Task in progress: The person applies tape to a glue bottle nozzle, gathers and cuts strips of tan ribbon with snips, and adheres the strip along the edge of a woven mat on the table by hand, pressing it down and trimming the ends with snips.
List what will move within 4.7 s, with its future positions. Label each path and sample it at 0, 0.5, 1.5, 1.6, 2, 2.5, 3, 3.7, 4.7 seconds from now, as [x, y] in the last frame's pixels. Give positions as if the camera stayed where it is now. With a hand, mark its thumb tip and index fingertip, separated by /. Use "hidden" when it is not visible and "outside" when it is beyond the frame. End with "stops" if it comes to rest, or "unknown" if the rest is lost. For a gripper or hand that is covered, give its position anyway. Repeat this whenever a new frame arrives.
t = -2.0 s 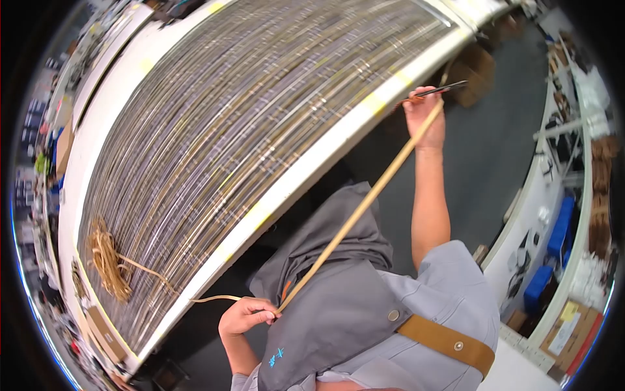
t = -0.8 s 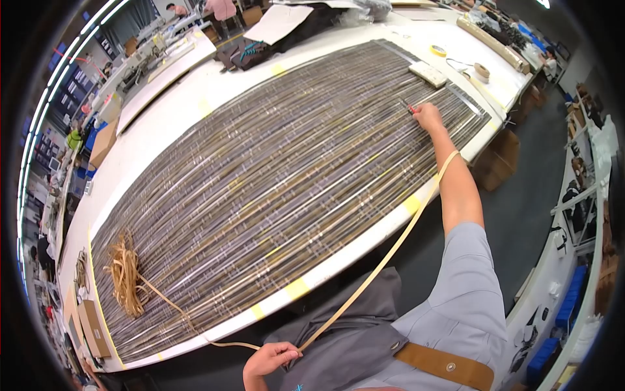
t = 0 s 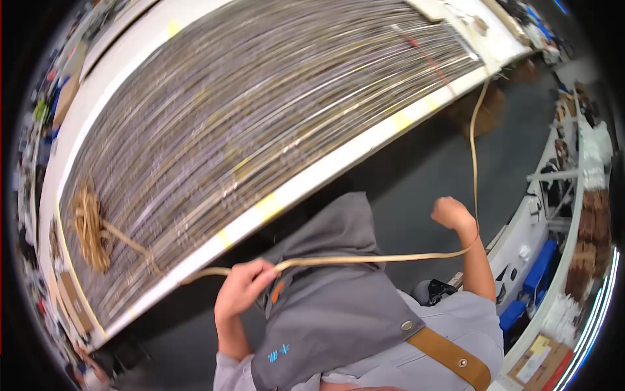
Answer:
long tan and black ribbon strip: [332, 261] [304, 281] [277, 256] [276, 256] [252, 260] [267, 257] [263, 251] [256, 255] [197, 248]
left hand: [273, 273]/[273, 275] [299, 287]/[298, 284] [254, 266]/[258, 266] [250, 265]/[255, 264] [222, 268]/[228, 257] [231, 277]/[227, 262] [256, 262]/[259, 261] [202, 295]/[202, 288] [125, 261]/[129, 259]
right hand: [435, 212]/[440, 213] [320, 275]/[304, 251] [297, 243]/[300, 244] [298, 244]/[296, 242] [282, 246]/[285, 245] [278, 235]/[271, 235] [282, 244]/[266, 228] [322, 229]/[317, 219] [344, 215]/[345, 219]

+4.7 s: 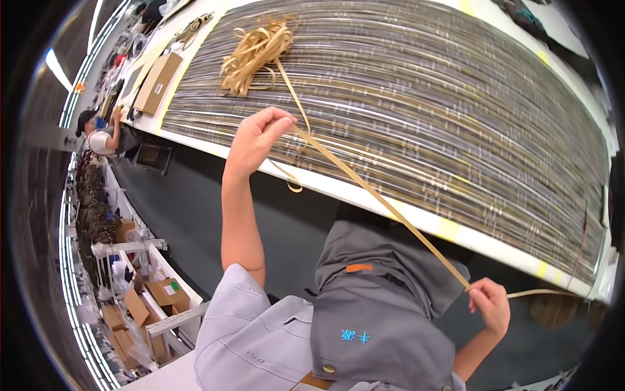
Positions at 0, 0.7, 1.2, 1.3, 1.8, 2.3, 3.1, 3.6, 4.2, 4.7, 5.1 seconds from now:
long tan and black ribbon strip: [379, 197] [403, 252] [439, 262] [445, 255] [469, 244] [456, 263] [386, 200] [438, 243] [446, 273] stops
left hand: [289, 121]/[293, 123] [398, 231]/[412, 210] [350, 233]/[343, 229] [328, 204]/[322, 201] [354, 151]/[341, 160] [372, 143]/[390, 121] [256, 114]/[252, 120] [379, 200]/[393, 187] [434, 268]/[429, 271] [429, 270]/[430, 266] [441, 282]/[453, 265]
right hand: [473, 292]/[469, 293] [413, 259]/[410, 258] [472, 289]/[480, 276] [486, 291]/[492, 283] [494, 291]/[492, 286] [467, 319]/[468, 313] [493, 301]/[492, 301] [450, 291]/[450, 289] [454, 284]/[456, 271] [460, 272]/[461, 269] [447, 279]/[449, 282]

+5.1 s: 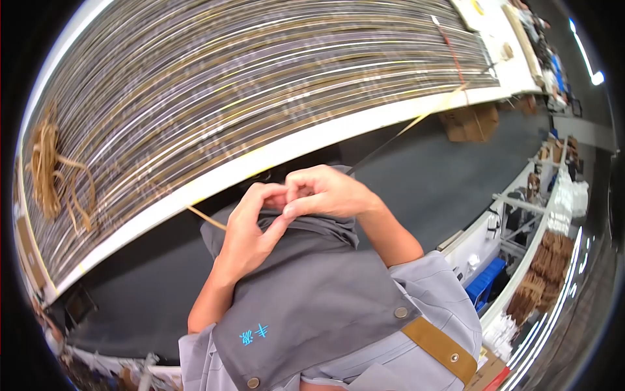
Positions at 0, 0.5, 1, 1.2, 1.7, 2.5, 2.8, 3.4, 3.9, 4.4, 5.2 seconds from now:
long tan and black ribbon strip: [285, 202] [271, 262] [244, 246] [249, 226] [257, 221] [253, 179] [254, 170] [267, 174] [267, 196] [262, 187] [255, 188]
left hand: [289, 217]/[285, 192] [280, 256]/[274, 241] [257, 249]/[251, 225] [249, 232]/[245, 218] [256, 229]/[257, 221] [234, 186]/[233, 173] [230, 181]/[228, 168] [267, 216]/[265, 212] [262, 203]/[263, 196] [227, 180]/[226, 164] [223, 185]/[224, 162]
right hand: [287, 212]/[296, 210] [274, 262]/[287, 251] [257, 206]/[258, 234] [257, 209]/[261, 227] [258, 232]/[250, 209] [269, 181]/[272, 181] [275, 175]/[278, 177] [291, 191]/[282, 153] [270, 196]/[273, 193] [269, 148]/[278, 152] [243, 146]/[253, 148]

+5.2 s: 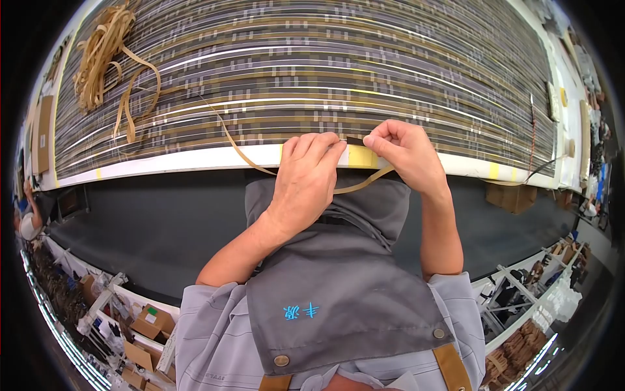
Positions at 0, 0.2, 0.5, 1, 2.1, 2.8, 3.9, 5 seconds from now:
long tan and black ribbon strip: [361, 184] [362, 181] [362, 180] [363, 178] [373, 180] [375, 177] [418, 172] [423, 179]
left hand: [329, 165]/[344, 145] [329, 165]/[344, 145] [329, 164]/[344, 144] [327, 164]/[345, 143] [322, 171]/[351, 141] [321, 172]/[351, 141] [386, 176]/[404, 149] [385, 176]/[405, 148]
right hand: [368, 139]/[371, 145] [368, 139]/[372, 144] [370, 137]/[375, 145] [370, 136]/[376, 144] [404, 140]/[409, 140] [402, 139]/[408, 140] [444, 153]/[450, 150] [449, 149]/[458, 153]

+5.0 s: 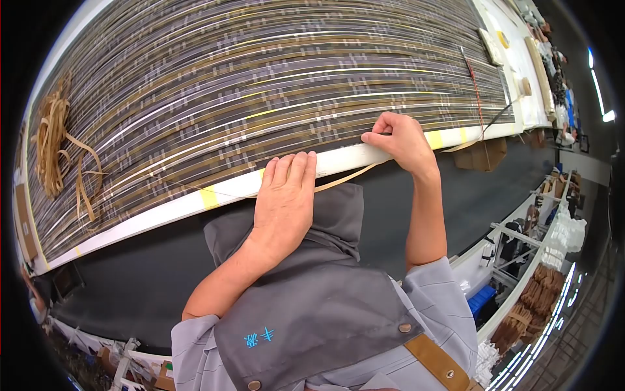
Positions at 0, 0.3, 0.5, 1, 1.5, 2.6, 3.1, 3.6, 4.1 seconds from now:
long tan and black ribbon strip: [344, 179] [343, 179] [345, 181] [431, 162] [376, 170] [413, 162] [419, 163] [431, 154] [433, 144]
left hand: [301, 188]/[310, 155] [301, 189]/[311, 155] [305, 189]/[314, 156] [356, 187]/[381, 163] [366, 175]/[383, 152] [363, 169]/[376, 135] [369, 166]/[376, 134] [374, 165]/[381, 135] [377, 164]/[386, 134]
right hand: [366, 137]/[380, 137] [366, 138]/[379, 137] [365, 137]/[379, 137] [365, 128]/[364, 126] [375, 138]/[379, 135] [450, 126]/[456, 132] [453, 127]/[458, 133] [478, 124]/[482, 131] [483, 124]/[487, 130]

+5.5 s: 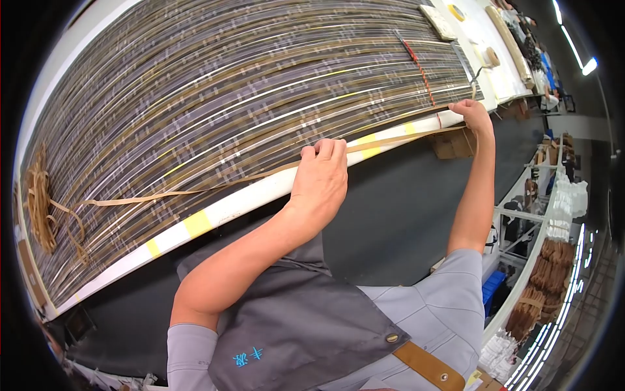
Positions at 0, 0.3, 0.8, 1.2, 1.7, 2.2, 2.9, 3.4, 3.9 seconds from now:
red-handled metal snips: [407, 47] [407, 47] [407, 47] [407, 47] [407, 47] [407, 47] [404, 41] [431, 31] [431, 139]
long tan and black ribbon strip: [391, 140] [400, 134] [406, 131] [401, 130] [414, 115] [414, 114] [395, 130] [383, 132] [385, 165]
left hand: [332, 173]/[334, 148] [340, 169]/[341, 152] [350, 162]/[350, 148] unknown
right hand: [449, 104]/[458, 110] [454, 102]/[463, 110] [464, 97]/[471, 104] [468, 98]/[475, 106] [465, 96]/[472, 105] [465, 97]/[472, 103] [408, 45]/[414, 44] [439, 37]/[429, 35] [434, 147]/[424, 149]

